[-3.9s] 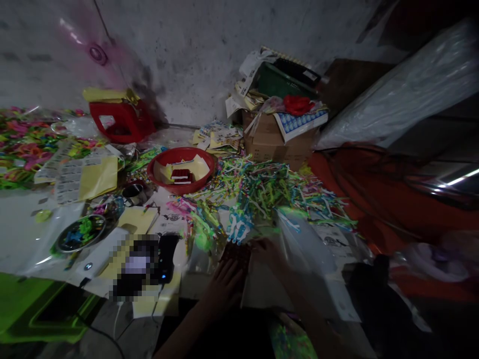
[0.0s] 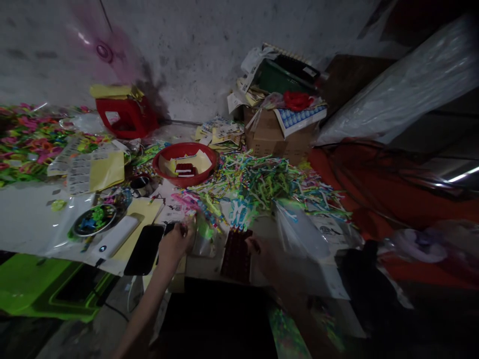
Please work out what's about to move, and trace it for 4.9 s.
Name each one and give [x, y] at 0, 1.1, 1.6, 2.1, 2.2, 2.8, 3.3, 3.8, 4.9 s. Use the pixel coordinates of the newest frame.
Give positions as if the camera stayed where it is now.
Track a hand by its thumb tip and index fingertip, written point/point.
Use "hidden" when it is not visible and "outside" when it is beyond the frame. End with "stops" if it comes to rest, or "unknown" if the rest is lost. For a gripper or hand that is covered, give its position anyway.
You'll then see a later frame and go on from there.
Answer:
green plastic stick: hidden hidden hidden hidden hidden hidden [218, 250] [245, 245] [263, 237]
left hand: [190, 229]/[184, 232] [235, 285]/[239, 261] [234, 280]/[240, 261] [234, 280]/[239, 262] [234, 280]/[240, 262] [214, 241]/[211, 245] [222, 269]/[224, 267] [227, 271]/[230, 267] [228, 270]/[232, 254]
right hand: [246, 241]/[243, 243] [260, 228]/[259, 229] [254, 228]/[254, 228] unknown

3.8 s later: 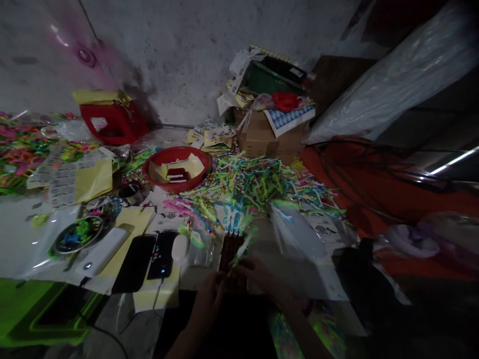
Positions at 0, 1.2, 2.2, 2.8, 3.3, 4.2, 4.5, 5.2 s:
green plastic stick: [241, 251] [259, 242] [258, 235] [261, 227] [259, 226] [254, 220] hidden hidden
pink plastic stick: hidden hidden hidden hidden hidden hidden [183, 214] [205, 241]
left hand: [223, 281]/[227, 276] [225, 279]/[228, 262] [243, 261]/[240, 246] [233, 274]/[236, 253] [234, 275]/[235, 253] [212, 247]/[214, 238] [187, 220]/[183, 223] [198, 272]/[198, 264]
right hand: [234, 266]/[231, 268] [249, 241]/[247, 240] [245, 250]/[245, 255] [248, 235]/[247, 239] [246, 236]/[247, 241] [247, 233]/[251, 245] [246, 244]/[251, 256] [202, 259]/[194, 266]

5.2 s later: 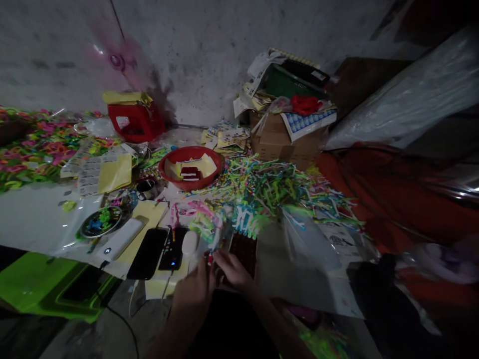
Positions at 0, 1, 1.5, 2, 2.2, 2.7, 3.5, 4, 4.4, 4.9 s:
pink plastic stick: [216, 239] [272, 232] [268, 227] [268, 229] [268, 231] [268, 228] hidden hidden hidden hidden
pink plastic stick: [174, 218] [174, 218] [174, 218] [174, 218] [174, 218] [174, 218] [174, 214] [211, 230] [241, 237] [275, 244]
left hand: [207, 268]/[207, 260] [243, 292]/[244, 264] [245, 292]/[244, 264] [245, 295]/[241, 258] [246, 295]/[240, 258] [246, 294]/[241, 257] [178, 224]/[168, 228] [203, 245]/[198, 249] [245, 283]/[243, 264] [249, 295]/[249, 267]
right hand: [212, 255]/[204, 262] [262, 236]/[261, 239] [260, 236]/[259, 238] [263, 225]/[263, 229] [262, 230]/[262, 234] [258, 227]/[258, 232] [274, 252]/[269, 248] [236, 262]/[230, 260] unknown

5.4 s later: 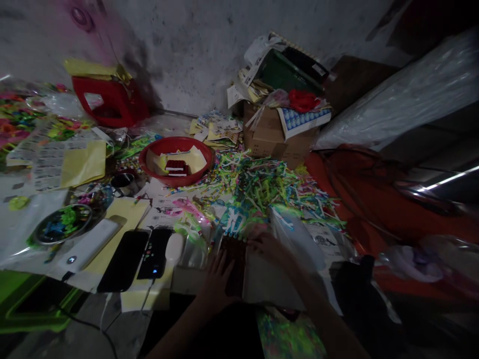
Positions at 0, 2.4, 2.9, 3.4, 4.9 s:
bunch of green and pink plastic sticks: [189, 218] [208, 203] [188, 204] [227, 234] [205, 266]
left hand: [239, 303]/[234, 260] [197, 240]/[201, 238] [199, 254]/[201, 250] unknown
right hand: [248, 242]/[250, 248] [209, 221]/[208, 210] [193, 215]/[190, 207] [223, 255]/[225, 248] [211, 294]/[205, 281]

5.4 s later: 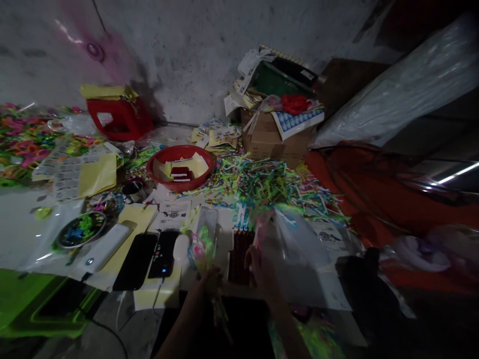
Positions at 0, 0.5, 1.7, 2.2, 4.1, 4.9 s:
pink plastic stick: [258, 237] [255, 234] hidden [240, 219] stops
pink plastic stick: hidden hidden hidden hidden [249, 215] [248, 230]
left hand: [217, 267]/[215, 268] [213, 264]/[213, 263] [226, 274]/[224, 274] [226, 274]/[224, 274] [208, 257]/[214, 257] [213, 260]/[215, 258]
right hand: [248, 248]/[245, 264] [241, 237]/[239, 238] unknown

